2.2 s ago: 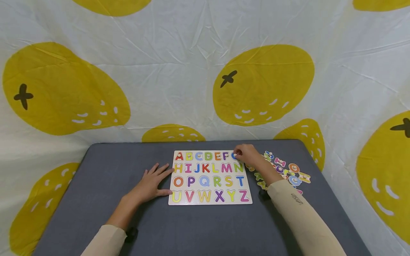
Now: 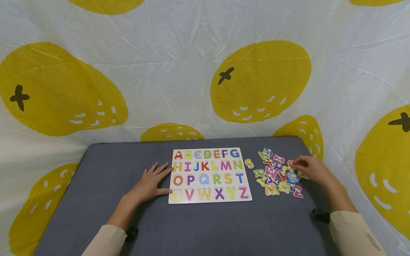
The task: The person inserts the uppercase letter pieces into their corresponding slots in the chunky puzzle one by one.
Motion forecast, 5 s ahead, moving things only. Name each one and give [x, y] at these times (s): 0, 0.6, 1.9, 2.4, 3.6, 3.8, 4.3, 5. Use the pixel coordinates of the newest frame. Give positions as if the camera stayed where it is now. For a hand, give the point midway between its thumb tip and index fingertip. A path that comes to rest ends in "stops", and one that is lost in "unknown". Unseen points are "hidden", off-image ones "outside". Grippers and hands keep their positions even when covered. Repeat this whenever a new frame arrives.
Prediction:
yellow letter H piece: [304, 175] [301, 173] [266, 160] [226, 164] [176, 165] stops
right hand: [297, 167] [307, 175] [271, 162] [231, 163] [181, 166] [181, 167] [189, 162] [236, 153]

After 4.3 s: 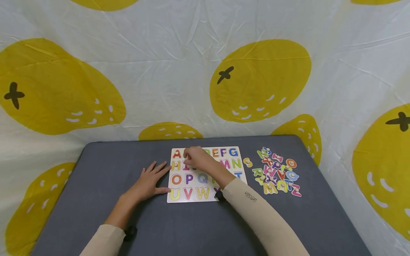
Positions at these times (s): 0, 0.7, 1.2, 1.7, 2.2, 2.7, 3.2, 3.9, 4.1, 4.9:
pink letter I piece: [277, 158] [277, 158] [276, 157] [275, 156] [273, 153] [252, 151] [218, 155] [187, 166] stops
right hand: [188, 161] [235, 152] [272, 155] [282, 159] [279, 154] [257, 151] [221, 154] [189, 165] [188, 166] [212, 157]

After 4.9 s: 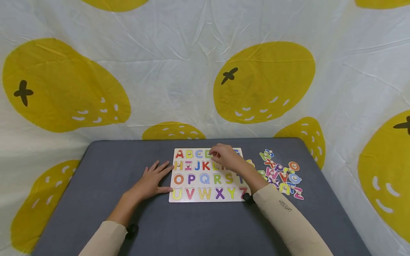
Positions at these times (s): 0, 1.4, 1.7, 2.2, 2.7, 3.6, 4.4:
blue letter J piece: [270, 153] [269, 152] [272, 150] [258, 151] [229, 158] [198, 166] [198, 166]
right hand: [214, 158] [274, 153] [277, 151] [263, 152] [232, 159] [201, 166] [209, 160]

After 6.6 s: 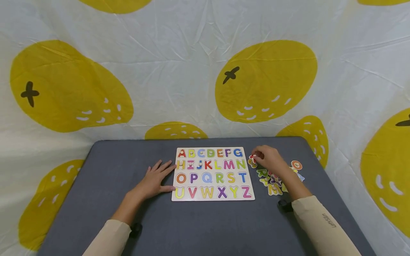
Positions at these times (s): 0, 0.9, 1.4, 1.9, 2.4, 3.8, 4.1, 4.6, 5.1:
red letter K piece: [254, 158] [209, 165] stops
yellow-green letter L piece: [289, 169] [289, 169] [289, 169] [289, 169] [289, 169] [289, 167] [281, 164] [255, 161] [226, 163]
right hand: [257, 158] [212, 165] [207, 165] [215, 162] [249, 158] [295, 167] [286, 164] [259, 160] [229, 162]

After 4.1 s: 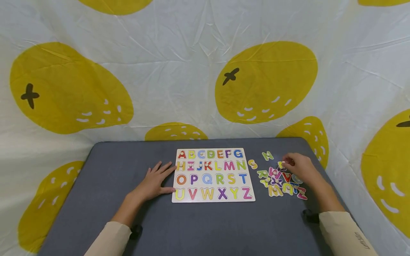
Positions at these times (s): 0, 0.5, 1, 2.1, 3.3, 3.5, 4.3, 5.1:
yellow-green letter L piece: [281, 165] [255, 162] [227, 164] [217, 166] stops
pink letter M piece: [274, 173] [274, 173] [274, 173] [274, 173] [274, 173] [274, 173] [273, 170] [240, 167]
right hand: [287, 164] [259, 161] [229, 163] [219, 166] [264, 162] [272, 166] [276, 172] [244, 167]

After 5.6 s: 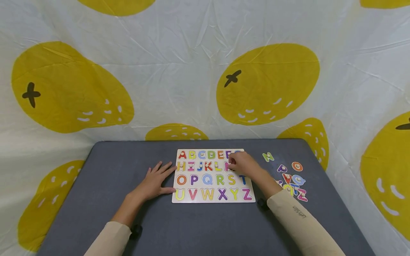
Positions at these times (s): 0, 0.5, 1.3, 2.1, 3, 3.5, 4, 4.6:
green letter N piece: [268, 156] [268, 156] [268, 156] [268, 156] [266, 157] [261, 158] [245, 165] [241, 166]
right hand: [234, 167] [232, 166] [243, 159] [275, 164] [272, 156] [266, 159] [250, 164] [244, 168]

